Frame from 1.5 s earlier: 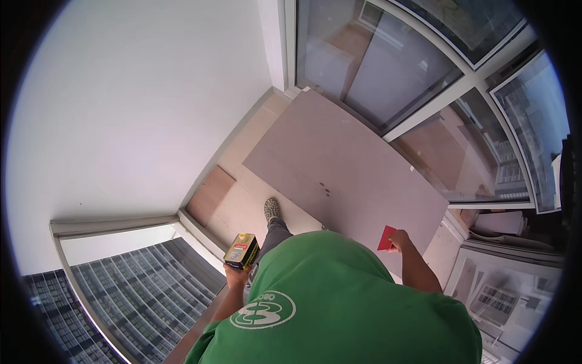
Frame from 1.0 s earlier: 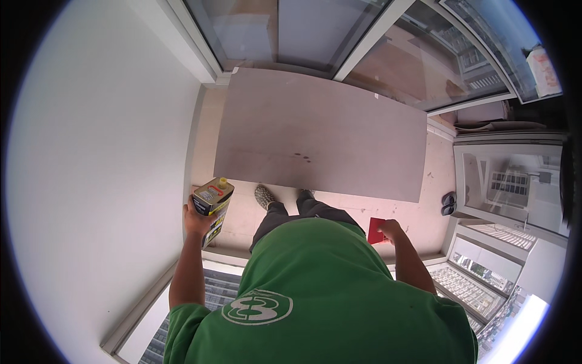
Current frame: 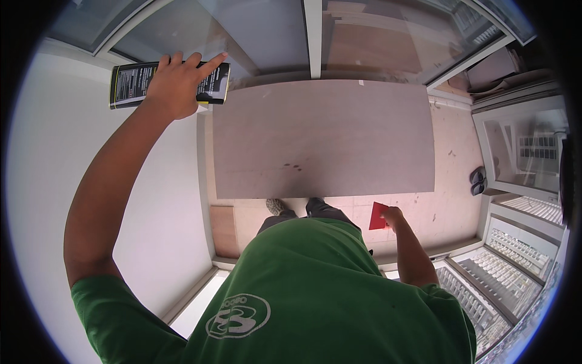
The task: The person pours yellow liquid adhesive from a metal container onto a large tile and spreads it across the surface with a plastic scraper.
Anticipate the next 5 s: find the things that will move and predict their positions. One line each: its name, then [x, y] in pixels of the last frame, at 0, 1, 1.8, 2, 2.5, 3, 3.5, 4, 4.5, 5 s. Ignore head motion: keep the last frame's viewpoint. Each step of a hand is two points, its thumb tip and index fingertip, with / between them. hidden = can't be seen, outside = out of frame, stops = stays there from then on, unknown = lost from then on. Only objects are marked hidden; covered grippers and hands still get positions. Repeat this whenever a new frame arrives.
black and yellow metal adhesive can: [169, 85] [178, 18] [165, 10] [164, 9] [156, 45] [153, 50] [145, 84] [175, 132] [103, 102] [142, 178]
red plastic scraper: [379, 217] [377, 217] [371, 221] [370, 221] [368, 225] [369, 219] [370, 218] [371, 213] [374, 207] [361, 204]
left hand: [182, 96]/[222, 54] [196, 40]/[262, 9] [200, 35]/[245, 6] [182, 33]/outside [170, 60]/[229, 23] [168, 65]/[227, 25] [150, 97]/[174, 33] [176, 137]/[144, 105] [85, 145]/[71, 127] [134, 188]/[105, 183]
right hand: [379, 216]/[380, 214] [377, 217]/[378, 214] [372, 222]/[373, 218] [371, 221]/[372, 218] [368, 226]/[370, 223] [369, 221]/[371, 217] [370, 219]/[371, 214] [371, 214]/[372, 208] [374, 205]/[375, 203] [363, 205]/[362, 199]

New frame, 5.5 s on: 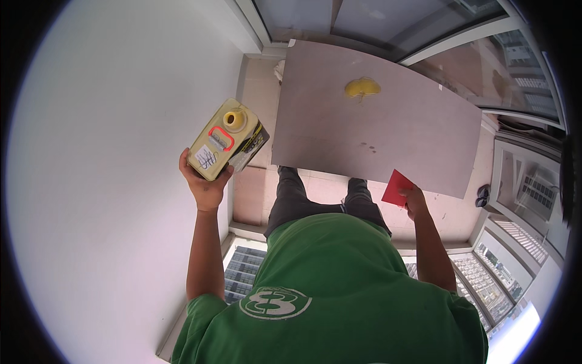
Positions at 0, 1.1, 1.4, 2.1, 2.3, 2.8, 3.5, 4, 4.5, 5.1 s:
black and yellow metal adhesive can: [227, 141] [135, 44] [200, 44] [308, 110] [283, 110] [233, 109] [252, 108] [258, 108] [257, 125] [217, 118]
red plastic scraper: [397, 189] [389, 179] [396, 180] [391, 177] [390, 179] [393, 198] [375, 204] [371, 199] [371, 196] [370, 187]
right hand: [399, 189]/[399, 183] [392, 179]/[391, 173] [398, 180]/[398, 174] [394, 178]/[392, 173] [393, 180]/[391, 174] [396, 197]/[396, 193] [376, 204]/[378, 200] [374, 198]/[375, 194] [374, 196]/[375, 191] [372, 185]/[374, 182]

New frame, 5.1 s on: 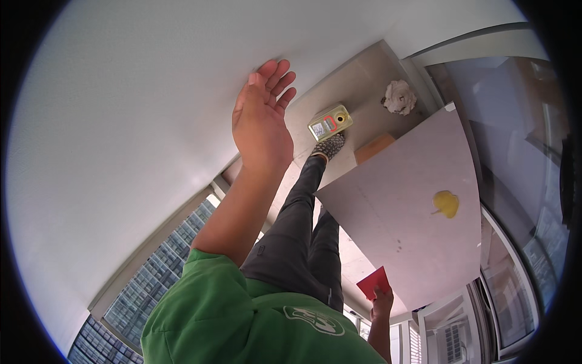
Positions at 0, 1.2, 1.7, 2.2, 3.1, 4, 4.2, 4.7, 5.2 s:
left hand: [252, 75]/[276, 65] [255, 74]/[275, 64] [259, 73]/[275, 63] stops

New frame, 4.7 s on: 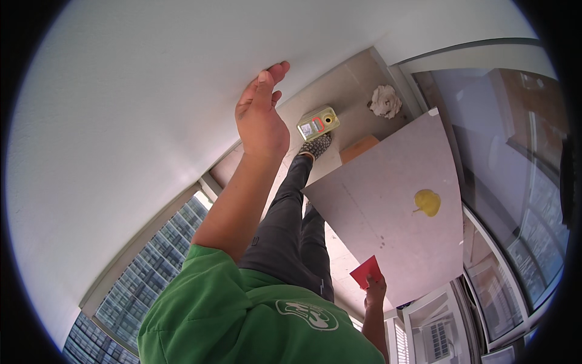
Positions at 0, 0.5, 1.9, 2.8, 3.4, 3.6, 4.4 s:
red plastic scraper: [366, 272] [365, 273] [352, 277] [397, 257] [380, 228] [384, 224] [416, 216]
left hand: [264, 74]/[277, 69] [266, 72]/[278, 68] [304, 228]/[303, 220] [328, 187]/[321, 178] [388, 129]/[376, 128] [389, 131]/[378, 131] [332, 152]/[328, 154]
right hand: [368, 275]/[371, 269] [368, 275]/[370, 270] [356, 279]/[357, 276] [402, 264]/[398, 256] [385, 234]/[381, 229] [388, 229]/[384, 225] [421, 220]/[417, 217]

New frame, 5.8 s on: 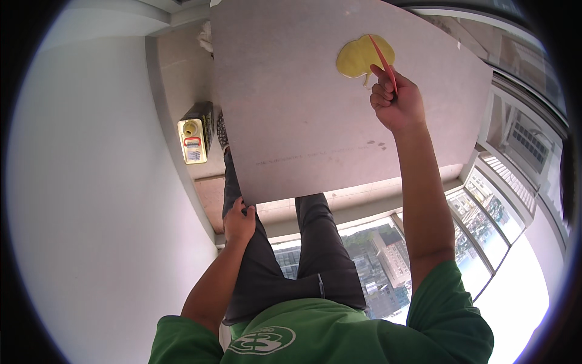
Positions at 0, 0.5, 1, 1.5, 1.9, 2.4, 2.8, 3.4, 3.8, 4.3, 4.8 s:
red plastic scraper: [384, 64] [306, 105] [310, 74] [230, 141] [301, 116] [269, 115] [235, 134] [237, 124] stops
right hand: [389, 70]/[376, 68] [313, 120]/[317, 116] [310, 93]/[313, 74] [242, 150]/[243, 149] [307, 114]/[308, 116] [274, 116]/[279, 120] [249, 135]/[255, 135] [246, 123]/[246, 114] [244, 122]/[245, 115] [242, 129]/[243, 120] [246, 125]/[247, 117]

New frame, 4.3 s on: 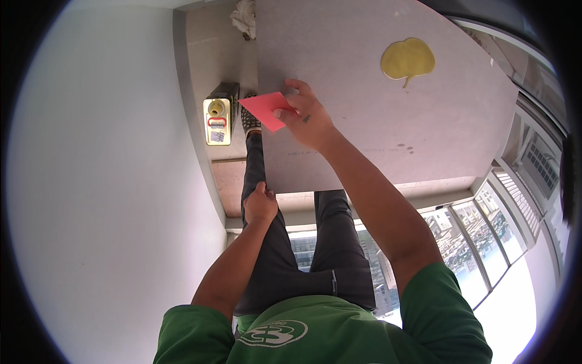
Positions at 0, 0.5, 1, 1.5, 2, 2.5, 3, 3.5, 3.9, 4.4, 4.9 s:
red plastic scraper: [267, 110] [271, 110] [371, 71] [422, 53] [409, 39] [384, 8] outside [356, 6] [357, 11] outside outside
right hand: [278, 115]/[279, 106] [282, 112]/[283, 102] [379, 76]/[372, 81] [431, 54]/[425, 55] [417, 35]/[411, 37] outside outside [371, 18]/[368, 12] [358, 2]/[357, 6] outside outside

